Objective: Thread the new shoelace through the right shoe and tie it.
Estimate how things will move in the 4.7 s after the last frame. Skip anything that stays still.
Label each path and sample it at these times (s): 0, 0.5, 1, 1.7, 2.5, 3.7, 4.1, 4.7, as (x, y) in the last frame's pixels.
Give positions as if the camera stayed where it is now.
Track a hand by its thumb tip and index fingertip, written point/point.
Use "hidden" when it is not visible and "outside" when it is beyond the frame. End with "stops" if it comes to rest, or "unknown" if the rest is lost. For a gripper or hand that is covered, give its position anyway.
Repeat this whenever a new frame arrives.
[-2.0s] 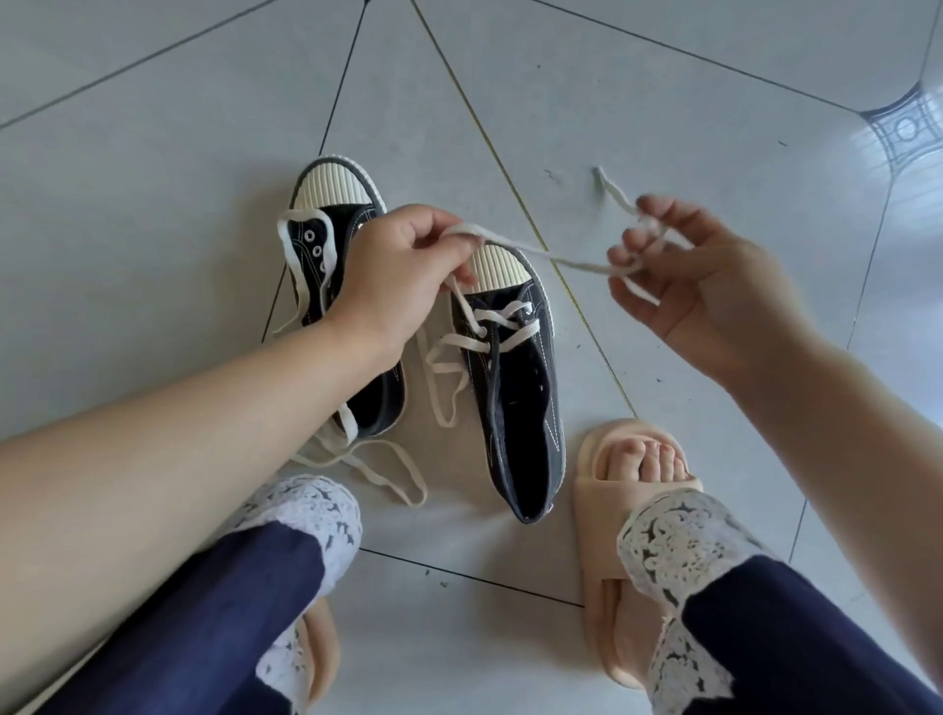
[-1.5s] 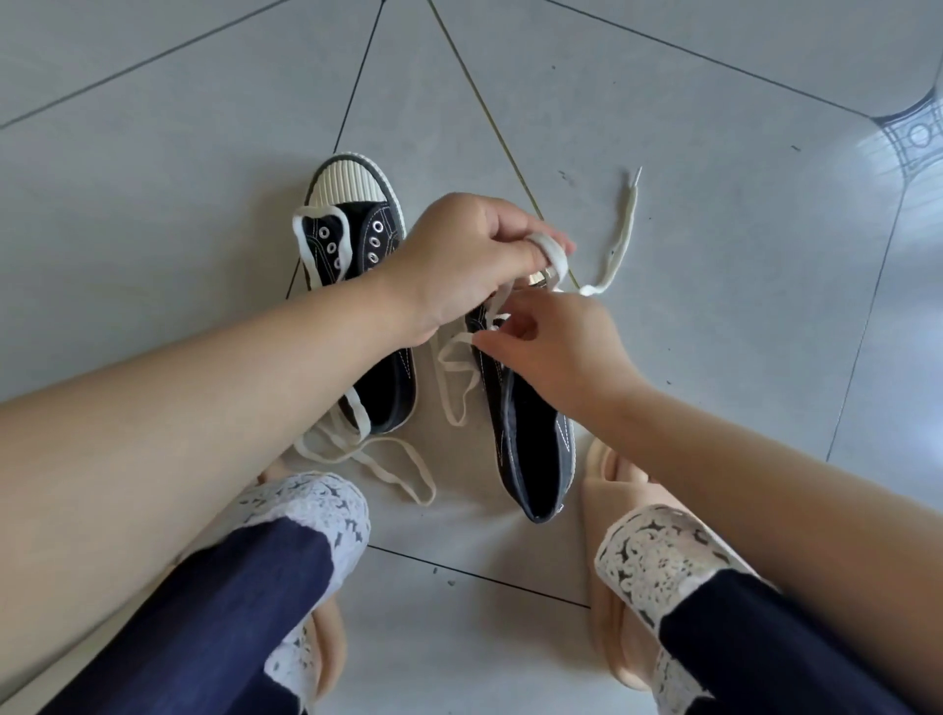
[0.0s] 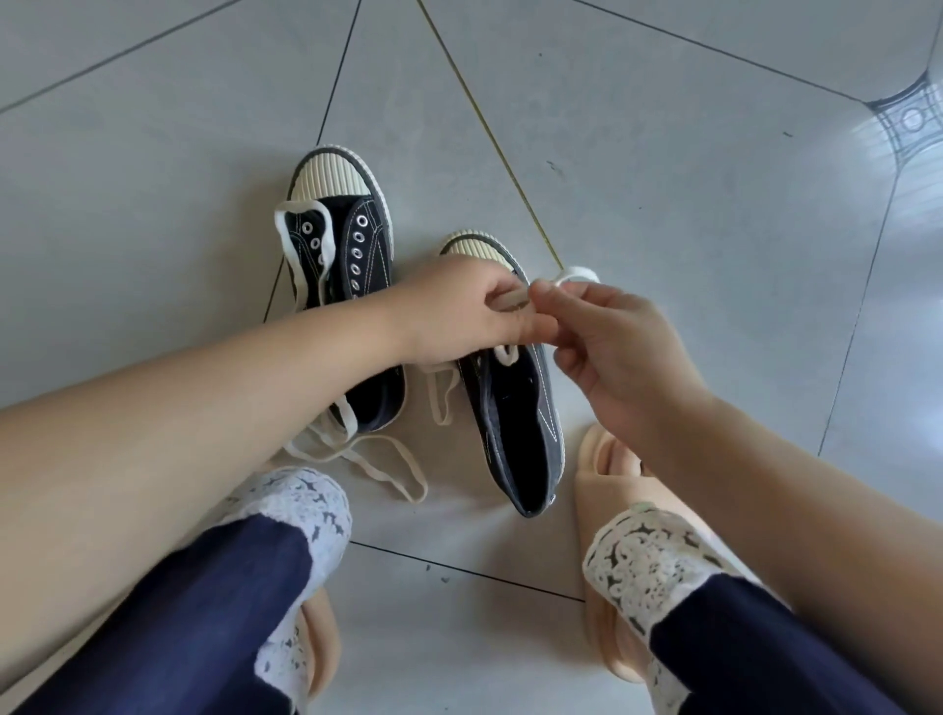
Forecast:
white flat shoelace: (513, 302) (520, 341) (529, 303) (486, 341) (498, 326) (509, 318) (508, 316) (517, 326)
left hand: (572, 327)/(520, 329) (489, 347)/(466, 346) (521, 325)/(512, 332) (515, 333)/(503, 328) (513, 327)/(512, 345) (511, 330)/(519, 341) (513, 329)/(502, 353) (519, 324)/(515, 314)
right hand: (525, 284)/(539, 313) (605, 235)/(629, 248) (552, 271)/(573, 286) (539, 282)/(556, 297) (539, 361)/(520, 340) (547, 364)/(526, 337) (540, 338)/(522, 336) (581, 321)/(577, 318)

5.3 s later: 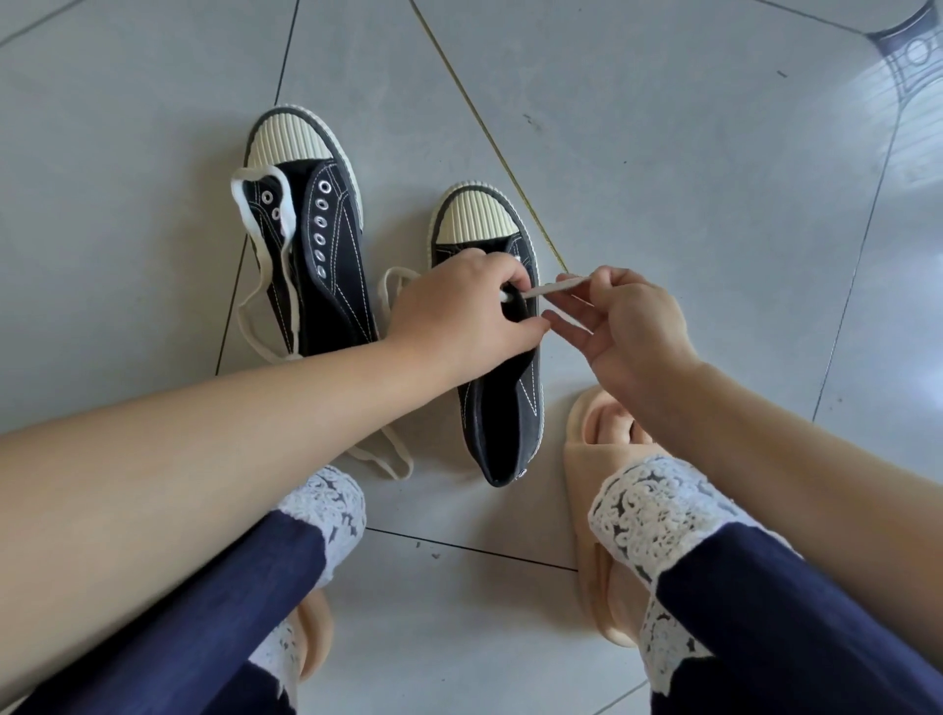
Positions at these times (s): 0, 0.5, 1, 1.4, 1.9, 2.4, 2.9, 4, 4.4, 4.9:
white flat shoelace: (530, 292) (517, 294) (533, 300) (561, 298) (545, 279) (566, 294) (541, 280) (493, 285) (488, 285) (483, 282)
left hand: (553, 313)/(530, 285) (539, 310)/(514, 289) (526, 309)/(535, 281) (522, 309)/(533, 288) (534, 315)/(533, 289) (528, 312)/(537, 287) (527, 316)/(531, 282) (481, 327)/(484, 308) (469, 334)/(479, 309) (469, 331)/(482, 310)
right hand: (588, 291)/(586, 277) (525, 290)/(538, 301) (543, 298)/(553, 313) (684, 278)/(671, 294) (521, 296)/(544, 303) (645, 277)/(668, 298) (522, 302)/(546, 308) (500, 308)/(489, 287) (491, 320)/(490, 307) (501, 314)/(493, 290)

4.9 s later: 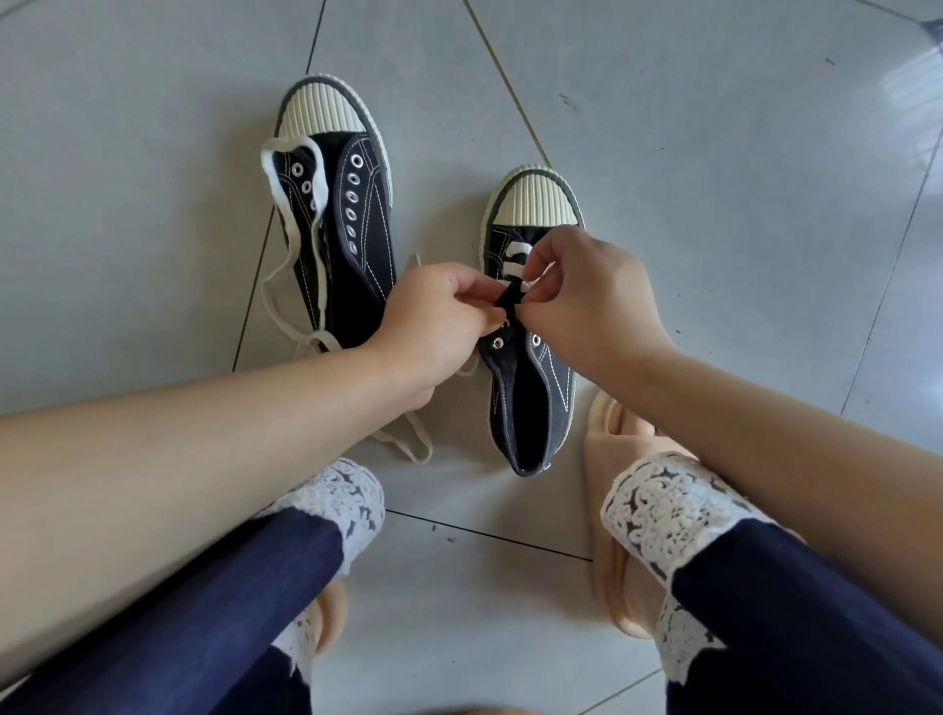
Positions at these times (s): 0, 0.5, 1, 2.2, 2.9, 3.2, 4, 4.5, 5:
white flat shoelace: (516, 265) (520, 267) (522, 260) (519, 258) (489, 293) (510, 280) (540, 291) (535, 286) (517, 273)
left hand: (498, 315)/(514, 294) (506, 300)/(510, 301) (481, 279)/(489, 288) (515, 298)/(495, 295) (442, 281)/(413, 295) (512, 292)/(500, 263) (506, 284)/(491, 305) (483, 296)/(485, 311) (502, 290)/(487, 308)
right hand: (532, 299)/(526, 274) (534, 305)/(527, 270) (517, 306)/(495, 275) (536, 296)/(505, 283) (536, 292)/(511, 275) (539, 297)/(517, 264) (585, 320)/(584, 299) (586, 305)/(594, 293) (533, 277)/(535, 291)

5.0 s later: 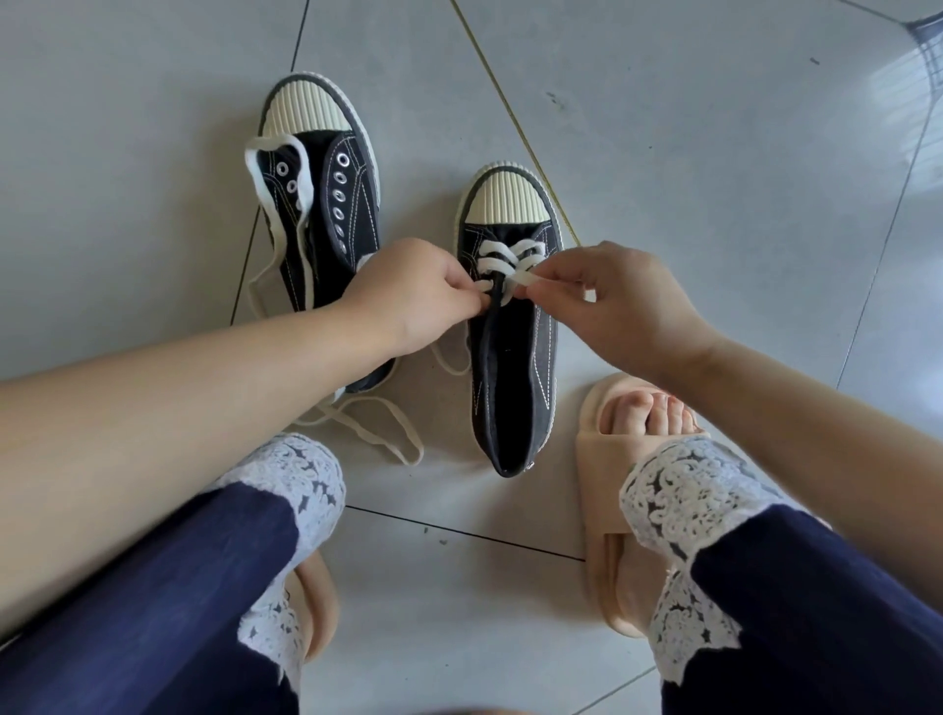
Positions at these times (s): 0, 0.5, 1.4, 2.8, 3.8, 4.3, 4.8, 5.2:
white flat shoelace: (507, 273) (491, 292) (498, 294) (505, 271) (522, 246) (529, 263) (531, 258) (536, 271)
left hand: (492, 290)/(477, 308) (440, 301)/(440, 315) (467, 299)/(466, 310) (489, 224)/(494, 225) (508, 207)/(529, 207) (510, 237)/(533, 199) (499, 267)/(497, 267) (544, 268)/(542, 248)
right hand: (522, 276)/(525, 290) (535, 286)/(526, 295) (530, 302)/(533, 314) (562, 305)/(544, 255) (634, 142)/(643, 126) (554, 266)/(556, 258) (589, 250)/(589, 238) (566, 289)/(564, 270)

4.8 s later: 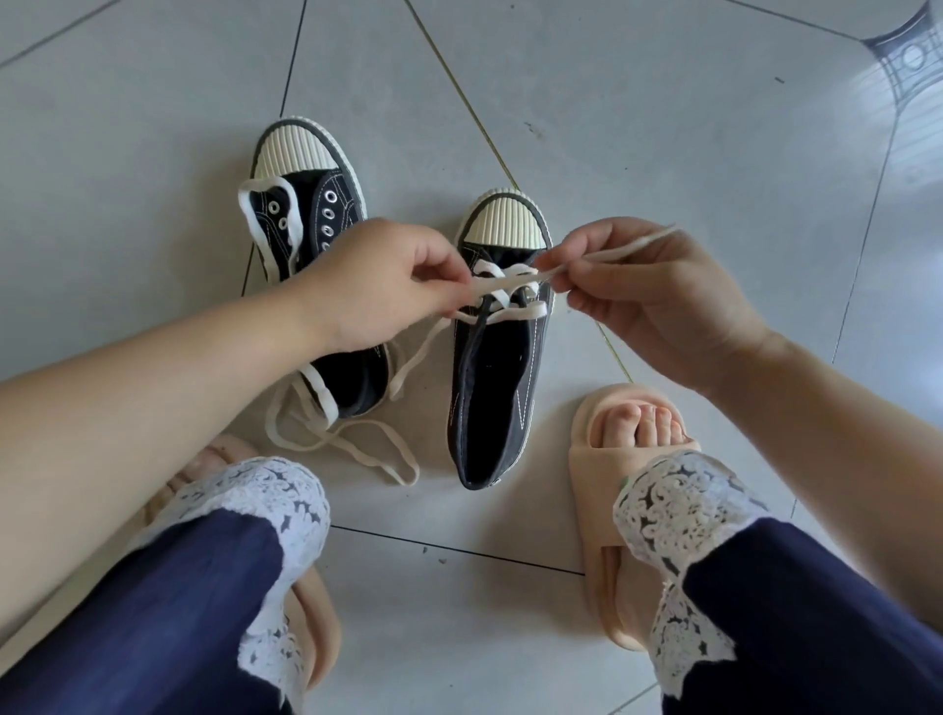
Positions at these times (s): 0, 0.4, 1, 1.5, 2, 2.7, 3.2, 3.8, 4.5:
white flat shoelace: (508, 284) (514, 296) (520, 298) (508, 299) (511, 295) (513, 303) (527, 312) stops
left hand: (480, 292)/(478, 293) (520, 293)/(520, 273) (524, 304)/(507, 319) (517, 320)/(506, 323) (531, 304)/(513, 310) (531, 323)/(518, 309) (563, 352)/(557, 311) (535, 348)/(533, 298) (525, 322)/(525, 295)
right hand: (562, 274)/(559, 265) (544, 311)/(538, 296) (506, 329)/(538, 315) (541, 355)/(526, 330) (542, 354)/(522, 327) (545, 315)/(535, 328) (546, 317)/(539, 330) (612, 284)/(616, 286) (549, 324)/(529, 328)

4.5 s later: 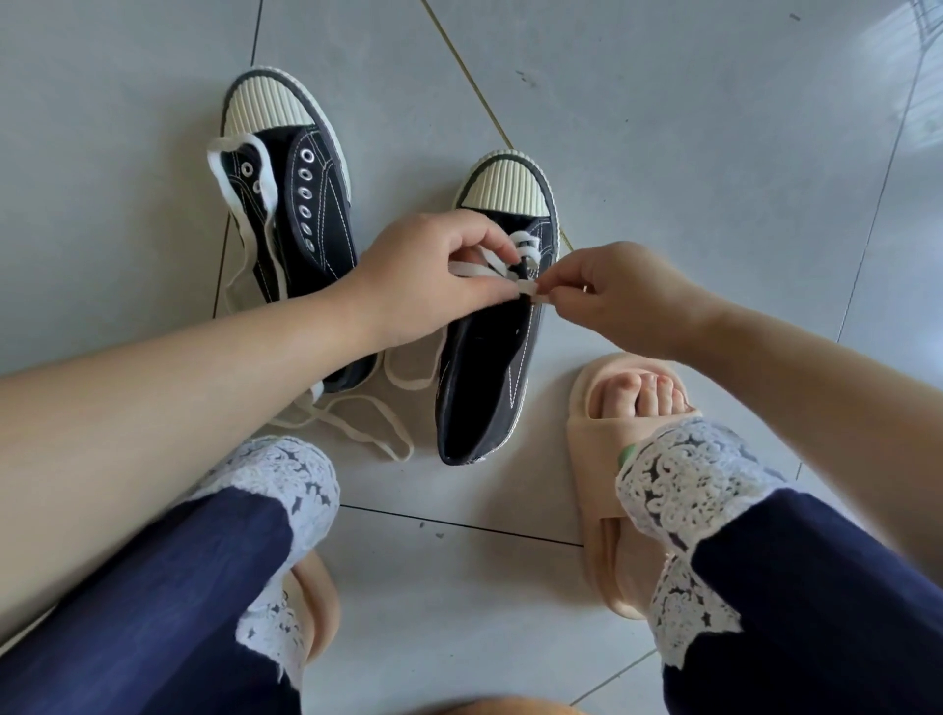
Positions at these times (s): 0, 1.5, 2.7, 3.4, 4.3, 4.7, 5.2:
white flat shoelace: (522, 280) (536, 285) (513, 278) (485, 280) (485, 274) stops
left hand: (518, 287)/(518, 259) (521, 314)/(515, 270) (480, 327)/(456, 259) (457, 327)/(463, 303) (455, 328)/(467, 308) stops
right hand: (545, 290)/(524, 296) (587, 268)/(612, 283) (586, 298)/(582, 250) (490, 312)/(474, 303) (502, 307)/(491, 308) (499, 301)/(491, 303) (478, 308)/(476, 310)

